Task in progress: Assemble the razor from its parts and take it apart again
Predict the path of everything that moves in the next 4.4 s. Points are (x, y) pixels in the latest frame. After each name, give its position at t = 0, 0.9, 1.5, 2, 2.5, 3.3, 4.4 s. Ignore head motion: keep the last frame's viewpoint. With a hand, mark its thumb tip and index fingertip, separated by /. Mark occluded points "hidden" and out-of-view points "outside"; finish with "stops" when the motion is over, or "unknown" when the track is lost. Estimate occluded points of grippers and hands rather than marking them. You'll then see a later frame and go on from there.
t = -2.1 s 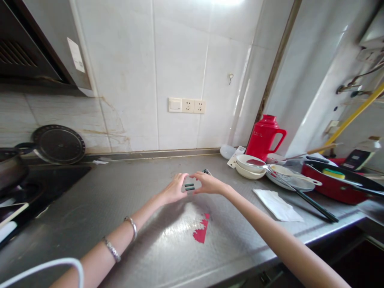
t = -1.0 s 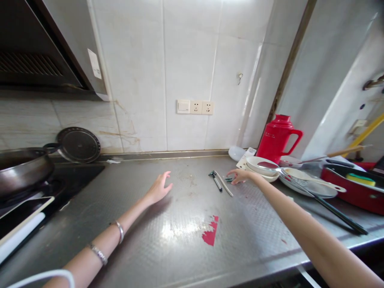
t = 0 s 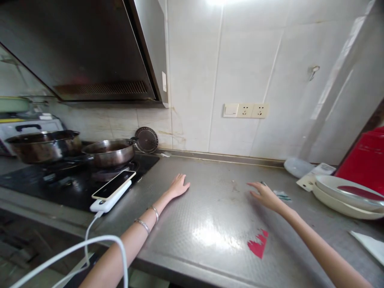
black and silver razor: (270, 191) (270, 191) (270, 191) (265, 188) (267, 190) (246, 178) (208, 188)
left hand: (189, 184)/(186, 177) (190, 185)/(188, 180) (190, 185)/(188, 179) (189, 185)/(188, 179) (189, 185)/(188, 178) (237, 177)/(236, 186) (208, 187)/(205, 189)
right hand: (251, 191)/(246, 185) (242, 194)/(240, 190) (242, 194)/(240, 191) (260, 193)/(257, 190) (270, 198)/(268, 198) (247, 184)/(243, 182) (242, 187)/(239, 186)

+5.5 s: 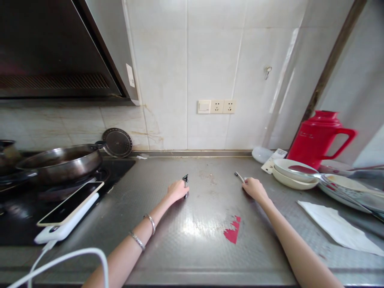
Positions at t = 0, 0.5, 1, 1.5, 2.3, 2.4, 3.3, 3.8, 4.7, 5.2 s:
white toothbrush: (245, 183) (219, 183) (197, 189) (198, 189) (197, 190) stops
clear case of razor blade cartridges: (251, 182) (251, 182) (251, 182) (251, 182) (253, 180) (253, 180) (216, 180) (203, 182) stops
left hand: (187, 188)/(185, 192) (187, 187)/(185, 191) (188, 187)/(186, 191) (189, 187)/(186, 191) (184, 179)/(182, 187) (184, 179)/(181, 187) (183, 180)/(182, 188) (184, 182)/(184, 188) (189, 190)/(186, 191) (189, 188)/(186, 192)
right hand: (246, 185)/(244, 187) (220, 184)/(219, 185) (198, 188)/(198, 188) (196, 187)/(198, 188) (251, 183)/(251, 174) (252, 184)/(252, 174) (214, 185)/(215, 173) (199, 187)/(202, 175) (195, 190)/(198, 193) (199, 183)/(200, 184)

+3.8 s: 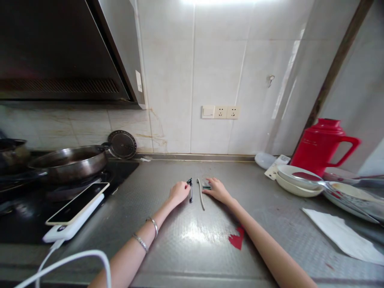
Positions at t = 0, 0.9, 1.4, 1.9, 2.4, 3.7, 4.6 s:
left hand: (188, 186)/(188, 192) (192, 193)/(190, 195) (193, 192)/(189, 195) (193, 190)/(189, 195) (192, 190)/(190, 195) (171, 182)/(168, 179) (173, 179)/(170, 177)
right hand: (203, 191)/(205, 179) (199, 194)/(202, 197) (203, 187)/(204, 188) (208, 191)/(206, 181) (207, 192)/(207, 182) (232, 187)/(231, 184) (232, 187)/(231, 183)

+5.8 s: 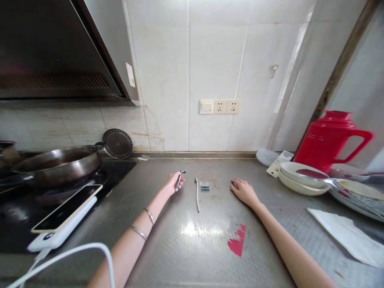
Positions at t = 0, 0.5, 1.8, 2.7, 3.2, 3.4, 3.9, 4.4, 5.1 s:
black and silver razor: (179, 181) (179, 186) (180, 188) (184, 176) (188, 182) (188, 182) (190, 182) (190, 179) (192, 179)
white toothbrush: (197, 195) (197, 195) (197, 195) (197, 195) (197, 195) (197, 195) (201, 188) (207, 172) (210, 172)
left hand: (182, 173)/(183, 177) (182, 175)/(184, 181) (187, 183)/(183, 184) (184, 175)/(187, 176) (191, 177)/(191, 179) (192, 177)/(191, 178) (194, 178)/(193, 177) (194, 179)/(194, 177) (196, 180)/(196, 179)
right hand: (232, 186)/(231, 182) (232, 186)/(231, 182) (232, 186)/(231, 182) (232, 186)/(231, 182) (229, 180)/(229, 181) (207, 186)/(211, 193) (200, 186)/(203, 191) (213, 171)/(210, 170) (213, 172)/(211, 172)

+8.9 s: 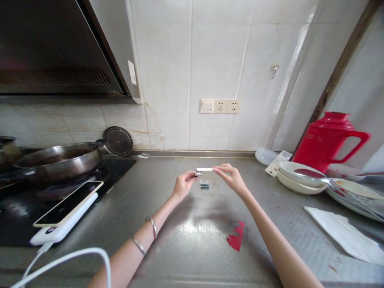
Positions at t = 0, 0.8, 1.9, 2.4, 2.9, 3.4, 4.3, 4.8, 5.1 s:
white toothbrush: (211, 169) (213, 169) (212, 170) (210, 184) (206, 188) (206, 190) (203, 192) (204, 190) (199, 195)
left hand: (198, 178)/(198, 176) (199, 177)/(198, 175) (190, 172)/(193, 176) (195, 176)/(196, 179) stops
right hand: (216, 170)/(212, 170) (218, 170)/(213, 169) (211, 174)/(206, 170) (210, 189)/(209, 180) (205, 191)/(206, 181) (206, 194)/(206, 182) (204, 194)/(205, 184) (203, 194)/(204, 184) (200, 199)/(202, 188)

